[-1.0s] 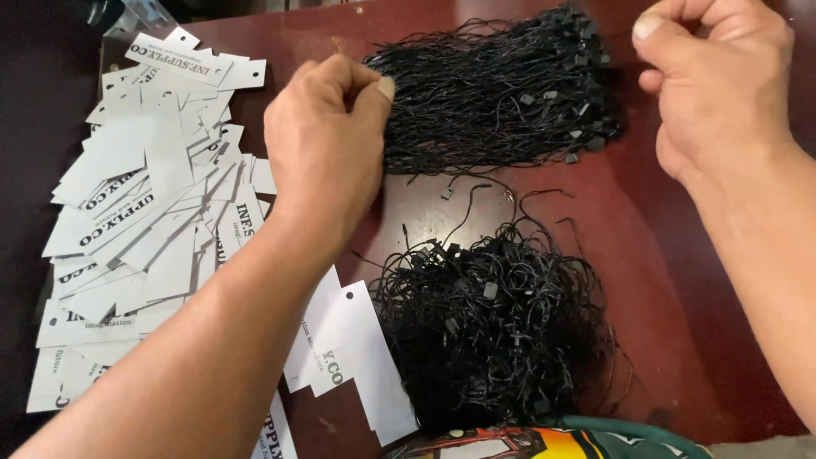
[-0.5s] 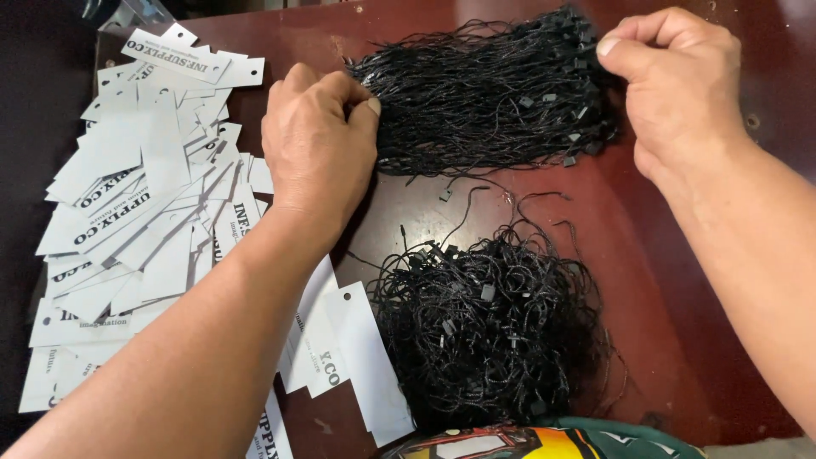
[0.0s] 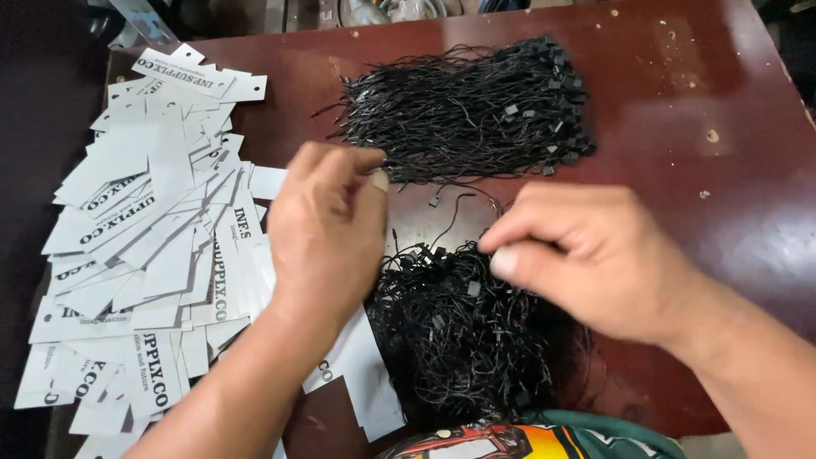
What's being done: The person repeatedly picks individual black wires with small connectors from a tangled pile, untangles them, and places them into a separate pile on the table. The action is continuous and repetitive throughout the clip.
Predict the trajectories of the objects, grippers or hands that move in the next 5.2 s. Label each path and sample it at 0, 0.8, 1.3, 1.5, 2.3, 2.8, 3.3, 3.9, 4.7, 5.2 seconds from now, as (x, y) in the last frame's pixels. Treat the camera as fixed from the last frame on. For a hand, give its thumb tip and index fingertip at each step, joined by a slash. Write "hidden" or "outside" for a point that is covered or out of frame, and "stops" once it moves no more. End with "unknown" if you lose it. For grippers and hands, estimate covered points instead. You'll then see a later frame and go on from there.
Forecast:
black string with small connector: hidden (527, 243) (531, 262) (507, 254) (551, 282) (484, 252) (486, 244) (591, 230) (567, 229) (525, 291)
left hand: (375, 177)/(380, 160) (502, 262)/(510, 253) (449, 258)/(454, 274) (460, 262)/(460, 280) (522, 299)/(513, 300) (427, 221)/(426, 249) (407, 247)/(426, 226) (517, 318)/(503, 275) (407, 257)/(412, 240) (536, 331)/(536, 346)
right hand: (503, 248)/(492, 236) (545, 225)/(552, 226) (576, 214)/(562, 235) (556, 249)/(533, 227) (528, 290)/(539, 309) (555, 276)/(536, 275) (542, 268)/(518, 255) (622, 203)/(603, 203) (620, 230)/(609, 226) (539, 306)/(510, 256)

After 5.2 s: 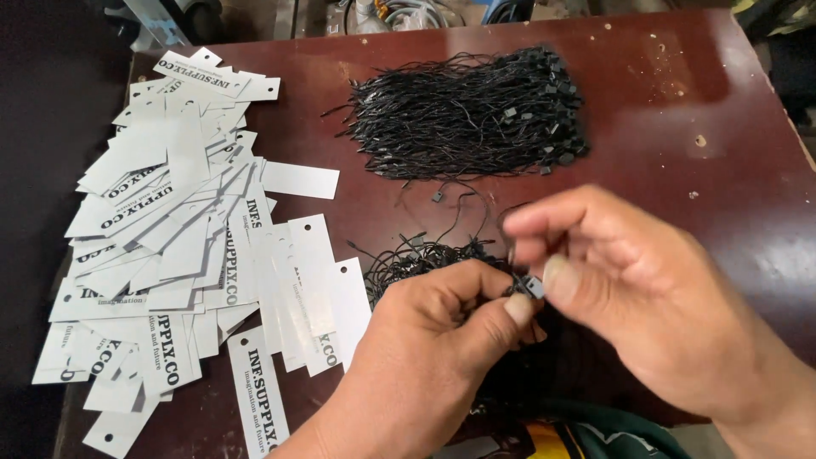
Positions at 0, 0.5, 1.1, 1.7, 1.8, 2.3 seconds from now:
black string with small connector: (520, 270) (564, 272) (550, 265) (661, 199) (661, 196) (595, 276)
left hand: (530, 308)/(530, 322) (484, 309)/(464, 231) (509, 305)/(497, 318) (551, 277)/(558, 293) (522, 278)/(527, 287) (574, 319)/(578, 258)
right hand: (533, 282)/(506, 238) (575, 278)/(536, 254) (648, 241)/(613, 234) (665, 209)/(640, 190) (662, 205)/(636, 187) (676, 170)/(649, 153)

